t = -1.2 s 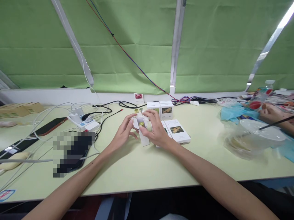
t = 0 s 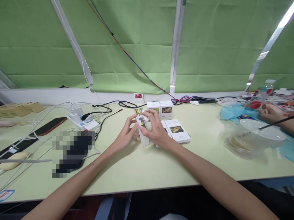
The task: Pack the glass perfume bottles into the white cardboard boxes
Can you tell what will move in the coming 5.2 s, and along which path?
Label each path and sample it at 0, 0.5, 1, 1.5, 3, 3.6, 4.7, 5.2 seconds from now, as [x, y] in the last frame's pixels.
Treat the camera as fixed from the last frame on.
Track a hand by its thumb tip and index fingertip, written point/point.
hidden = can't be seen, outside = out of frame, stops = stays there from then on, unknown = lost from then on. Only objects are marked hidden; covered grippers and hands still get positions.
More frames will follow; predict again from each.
left hand: [138, 123]/[139, 117] [139, 124]/[137, 115] [138, 124]/[143, 121] [138, 125]/[143, 122] [139, 125]/[144, 123] [140, 125]/[144, 123] [140, 126]/[141, 120] [141, 126]/[143, 120]

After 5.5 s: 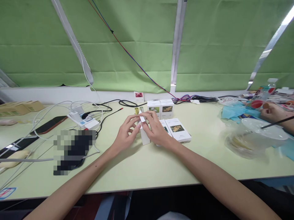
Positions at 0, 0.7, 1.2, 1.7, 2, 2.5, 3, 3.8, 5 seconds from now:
left hand: [140, 125]/[144, 120] [141, 125]/[146, 121] [140, 124]/[145, 123] [140, 125]/[139, 120] [140, 125]/[137, 118] [139, 125]/[138, 117] stops

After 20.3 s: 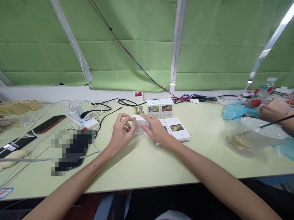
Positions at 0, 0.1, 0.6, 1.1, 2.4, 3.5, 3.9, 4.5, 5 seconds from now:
white cardboard perfume box with red flower picture: [140, 126] [140, 126] [140, 126] [141, 126] [139, 124] [139, 123] [141, 121] [144, 119] [145, 118]
left hand: [136, 123]/[137, 121] [136, 123]/[137, 121] [135, 120]/[134, 114] [137, 120]/[137, 117] [138, 129]/[138, 117] [141, 125]/[137, 120] [141, 127]/[138, 118] [143, 130]/[141, 119] [144, 132]/[143, 119]
right hand: [141, 125]/[139, 115] [141, 124]/[138, 115] [145, 119]/[143, 112] [146, 118]/[144, 114] [141, 126]/[135, 118] [139, 133]/[135, 116] [142, 126]/[138, 113] [143, 125]/[140, 111] [144, 123]/[144, 109]

